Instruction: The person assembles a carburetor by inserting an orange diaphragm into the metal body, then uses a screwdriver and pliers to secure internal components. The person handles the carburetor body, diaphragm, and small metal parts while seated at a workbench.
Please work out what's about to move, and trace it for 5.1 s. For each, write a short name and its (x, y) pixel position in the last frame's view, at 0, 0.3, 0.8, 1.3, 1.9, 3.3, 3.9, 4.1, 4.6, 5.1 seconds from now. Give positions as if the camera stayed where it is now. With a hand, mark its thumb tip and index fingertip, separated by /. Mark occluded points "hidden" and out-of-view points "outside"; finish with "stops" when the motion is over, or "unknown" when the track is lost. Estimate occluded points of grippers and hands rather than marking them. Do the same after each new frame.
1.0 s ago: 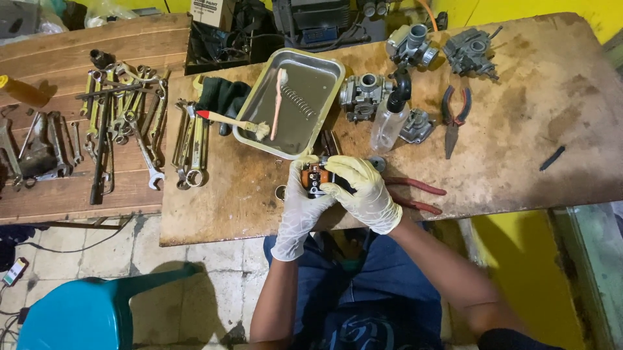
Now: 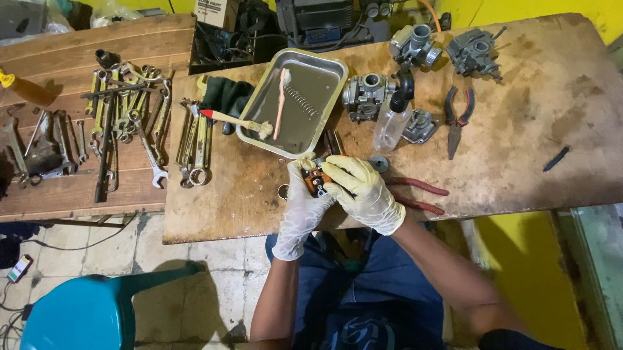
carburetor body with orange insert: (315, 179) (318, 178) (321, 181) (321, 182) (322, 182) (325, 184) stops
purple-handled screwdriver with red collar: (341, 153) (341, 153) (341, 153) (341, 153) (341, 153) (367, 170) (355, 166) (355, 168) (347, 165) (344, 166)
left hand: (339, 184)/(315, 162) (340, 179)/(314, 166) (339, 188)/(316, 169) (338, 191)/(314, 172) (334, 186)/(307, 168) (323, 184)/(325, 184) (337, 188)/(324, 183) (330, 187)/(327, 183) (341, 185)/(329, 186) (339, 188)/(328, 187)
right hand: (325, 183)/(321, 165) (329, 181)/(324, 163) (329, 186)/(327, 168) (328, 187)/(325, 170) (368, 165)/(364, 159) (423, 157)/(422, 135) (401, 148)/(399, 126) (402, 149)/(397, 131) (369, 137)/(369, 129) (373, 144)/(372, 125)

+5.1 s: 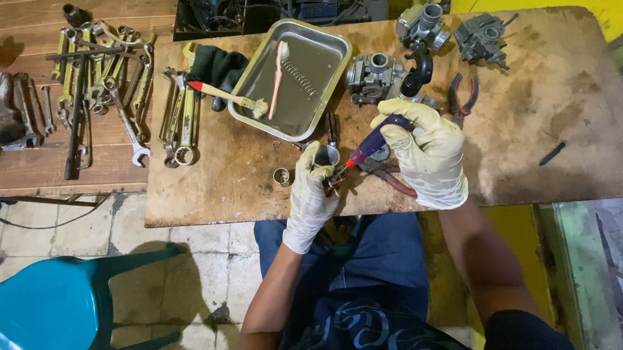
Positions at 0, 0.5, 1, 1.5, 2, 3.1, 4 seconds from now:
purple-handled screwdriver with red collar: (365, 151) (362, 155) (362, 161) (356, 152) (349, 147) (449, 193) (448, 199)
left hand: (341, 173)/(330, 172) (343, 177)/(326, 173) (344, 176)/(327, 178) (345, 178)/(325, 175) (320, 174)/(314, 155) (345, 169)/(327, 176) (340, 170)/(313, 164)
right hand: (388, 128)/(387, 108) (362, 139)/(376, 119) (371, 149)/(381, 128) (356, 174)/(358, 171) (318, 190)/(337, 176) (357, 162)/(349, 163) (406, 192)/(418, 177)

